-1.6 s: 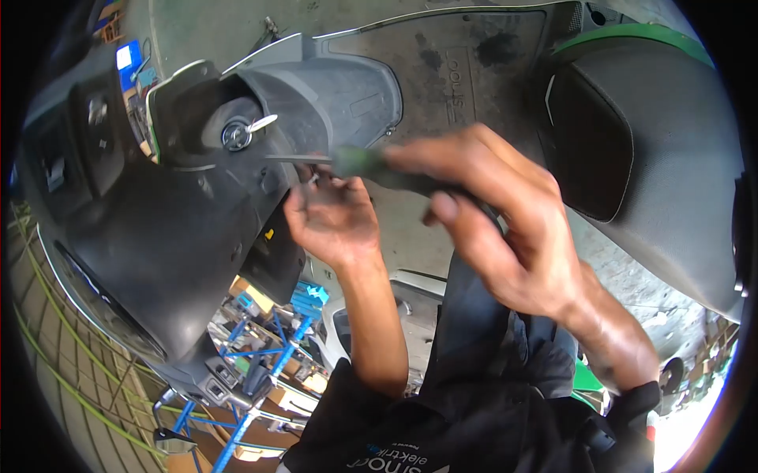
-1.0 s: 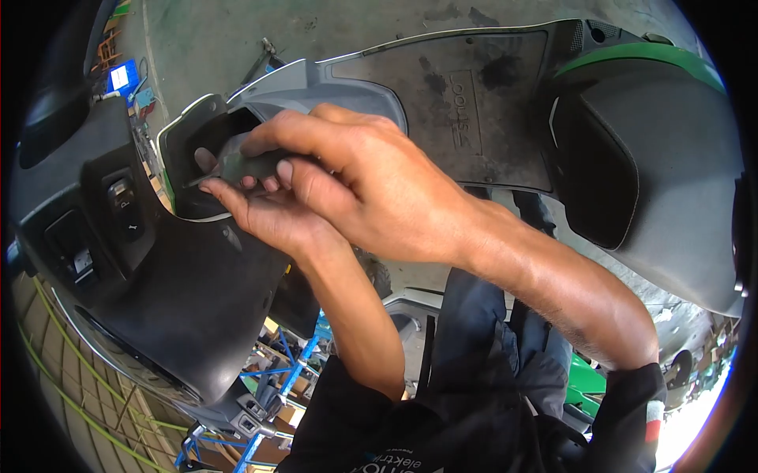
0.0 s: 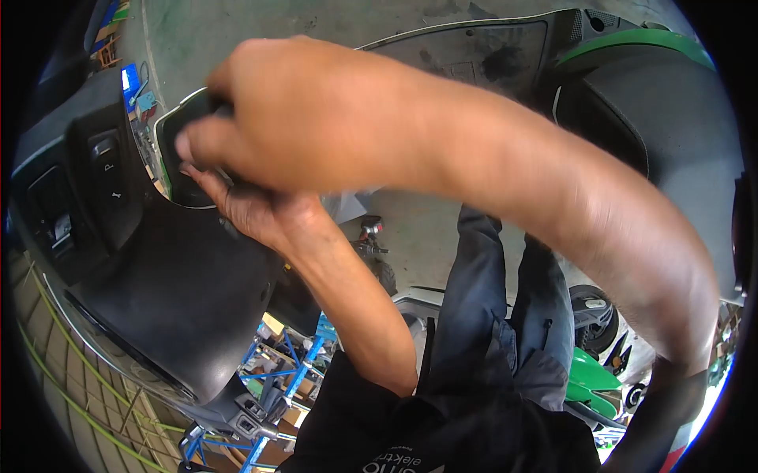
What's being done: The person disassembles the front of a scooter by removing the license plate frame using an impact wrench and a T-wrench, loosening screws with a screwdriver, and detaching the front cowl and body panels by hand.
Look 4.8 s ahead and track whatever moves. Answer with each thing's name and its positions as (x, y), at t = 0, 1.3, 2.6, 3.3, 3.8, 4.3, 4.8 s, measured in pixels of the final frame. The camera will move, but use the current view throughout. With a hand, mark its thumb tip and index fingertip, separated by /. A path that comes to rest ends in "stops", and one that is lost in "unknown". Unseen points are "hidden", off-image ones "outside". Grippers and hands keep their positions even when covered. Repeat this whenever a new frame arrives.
green-handled screwdriver: (213, 132) (219, 128) (206, 150) (201, 118) (227, 124) (216, 118) (222, 124)
left hand: (186, 174)/(201, 138) (183, 158)/(202, 135) (200, 166)/(207, 134) (184, 145)/(177, 97) (202, 143)/(188, 112) (205, 161)/(189, 134) (210, 164)/(192, 139)
right hand: (225, 143)/(253, 138) (218, 160)/(220, 133) (251, 136)/(263, 131) (240, 139)/(252, 87) (251, 172)/(223, 61) (226, 146)/(220, 73) (239, 182)/(239, 113)

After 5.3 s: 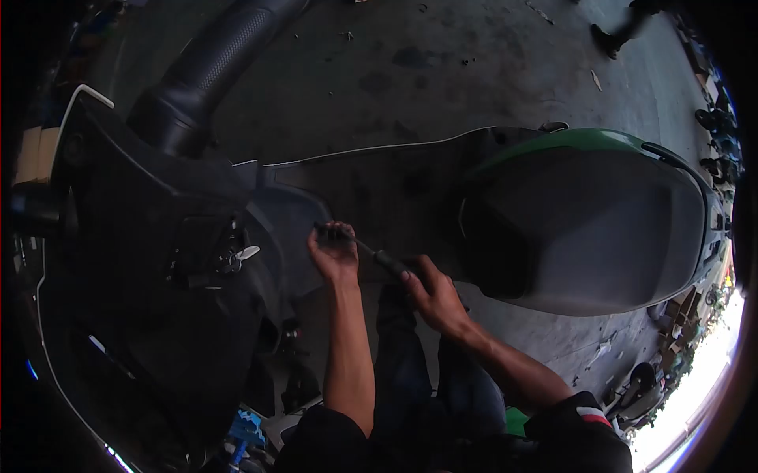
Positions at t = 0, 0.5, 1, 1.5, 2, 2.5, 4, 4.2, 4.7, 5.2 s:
green-handled screwdriver: (384, 259) (383, 261) (338, 254) hidden hidden hidden hidden hidden hidden hidden
small black and silver socket bit: hidden hidden hidden hidden (301, 374) (301, 374) hidden hidden hidden (165, 275)
left hand: (313, 226)/(326, 227) (330, 254)/(334, 253) (334, 298)/(342, 294) (386, 414)/(391, 406) (366, 435)/(370, 428) (413, 415)/(418, 410) (311, 429)/(319, 423) (272, 416)/(279, 411) (186, 354)/(191, 351) (184, 272)/(187, 275)
right hand: (401, 280)/(404, 267) (390, 274)/(398, 269) (364, 267)/(367, 252) (495, 310)/(492, 302) (400, 360)/(402, 357) (344, 339)/(344, 335) (278, 342)/(275, 329) (235, 341)/(236, 330) (170, 314)/(174, 310) (149, 272)/(159, 270)

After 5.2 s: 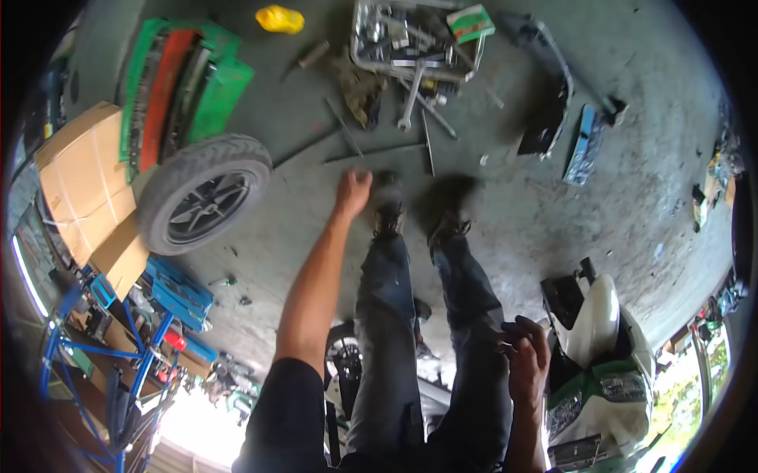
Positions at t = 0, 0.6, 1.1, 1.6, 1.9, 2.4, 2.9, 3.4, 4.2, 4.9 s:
metal T-wrench: (385, 151) (395, 185) hidden outside outside outside outside outside hidden hidden
small black and silver socket bit: (514, 329) (504, 371) hidden hidden hidden hidden hidden hidden hidden hidden
left hand: (369, 172)/(356, 168) (367, 210)/(349, 211) unknown
right hand: (527, 340)/(521, 320) (504, 373)/(489, 357) unknown

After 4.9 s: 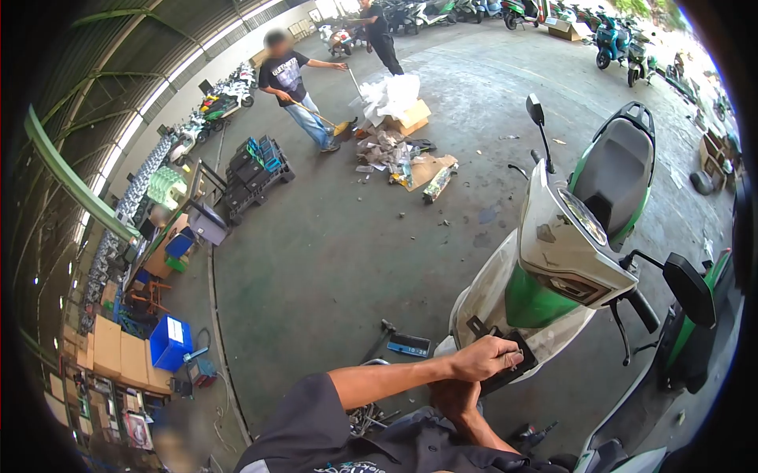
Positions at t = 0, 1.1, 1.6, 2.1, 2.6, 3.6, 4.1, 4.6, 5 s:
metal T-wrench: (502, 358) (456, 330) (462, 370) (445, 353) (439, 355) (463, 344) (470, 346) (454, 377) (457, 388)
left hand: (525, 358)/(511, 362) (421, 351)/(428, 347) (493, 349)/(473, 339) (462, 342)/(461, 339) (451, 345)/(450, 340) (468, 340)/(470, 333) (473, 345)/(471, 337) (480, 346)/(477, 339) (481, 344)/(468, 336)
right hand: (475, 365)/(452, 358) (483, 298)/(473, 299) (435, 375)/(426, 371) (466, 346)/(469, 327) (470, 366)/(458, 356) (434, 318)/(429, 308) (455, 358)/(447, 344) (454, 392)/(447, 371) (444, 376)/(441, 358)

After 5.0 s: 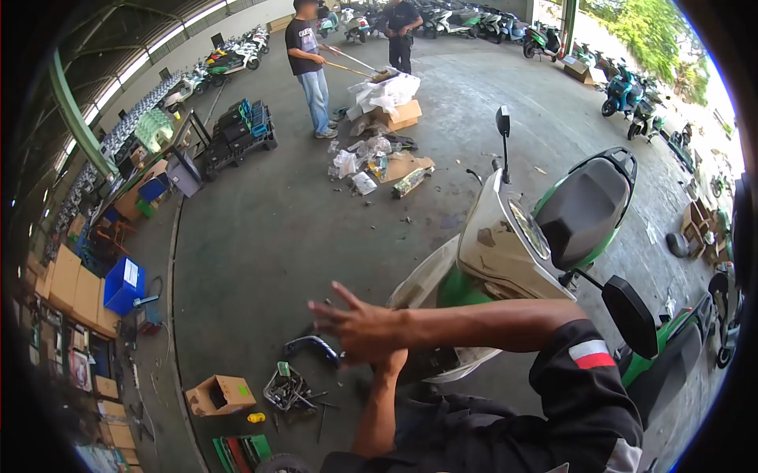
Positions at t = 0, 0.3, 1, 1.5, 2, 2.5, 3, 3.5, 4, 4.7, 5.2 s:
metal T-wrench: (365, 358) (367, 327) (375, 328) (375, 327) (376, 330) (380, 330) (406, 334) (428, 354) (407, 395) (367, 411) (371, 336)
black license plate frame: (429, 362) (429, 362) (429, 362) (429, 362) (429, 362) (419, 350) (395, 361) (409, 352) (416, 356) (418, 362) (412, 349)
left hand: (400, 325)/(389, 314) (386, 322)/(389, 320) (385, 322)/(383, 316) (391, 321)/(378, 312) (391, 326)/(386, 313) (390, 326)/(389, 317) (398, 334)/(406, 319) (410, 329)/(419, 316) (424, 321)/(425, 313) (462, 320)/(465, 326) (444, 371)/(450, 358)
right hand: (349, 337)/(351, 320) (354, 311)/(351, 295) (441, 300)/(442, 296) (424, 318)/(427, 310) (433, 320)/(439, 314) (413, 325)/(414, 309) (402, 342)/(421, 323) (423, 351)/(437, 341) (393, 400)/(410, 396) (344, 418)/(353, 414) (345, 339)/(357, 344)

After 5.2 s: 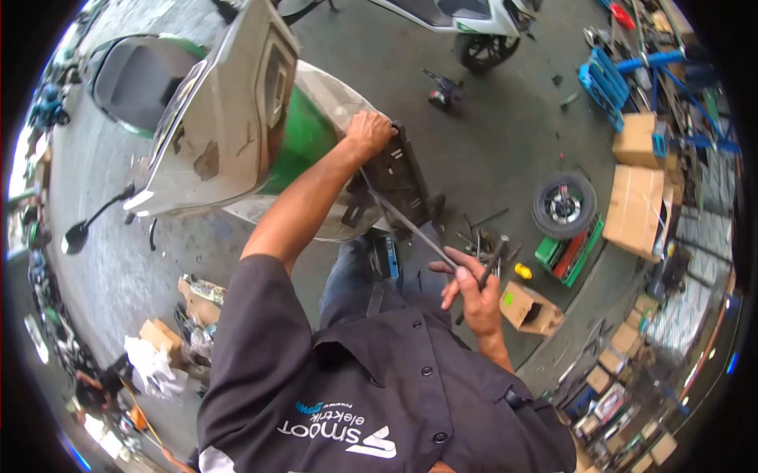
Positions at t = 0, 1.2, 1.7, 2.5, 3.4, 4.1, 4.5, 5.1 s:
metal T-wrench: (429, 242) (402, 208) (418, 192) (458, 215) (464, 235) (417, 201) (465, 215) (463, 205)
black license plate frame: (397, 183) (384, 177) (392, 153) stops
left hand: (398, 132)/(377, 134) (404, 127)/(387, 129) (393, 121)/(386, 121) (430, 206)/(450, 191) (450, 222)/(453, 217) (432, 229)/(448, 210) (421, 221)/(433, 206) (436, 219)/(445, 217)
right hand: (459, 273)/(448, 253) (436, 218)/(417, 215) (450, 189)/(452, 193) (436, 238)/(439, 210) (512, 232)/(539, 203) (438, 222)/(437, 190) (401, 270)/(424, 243) (429, 287)/(439, 277)

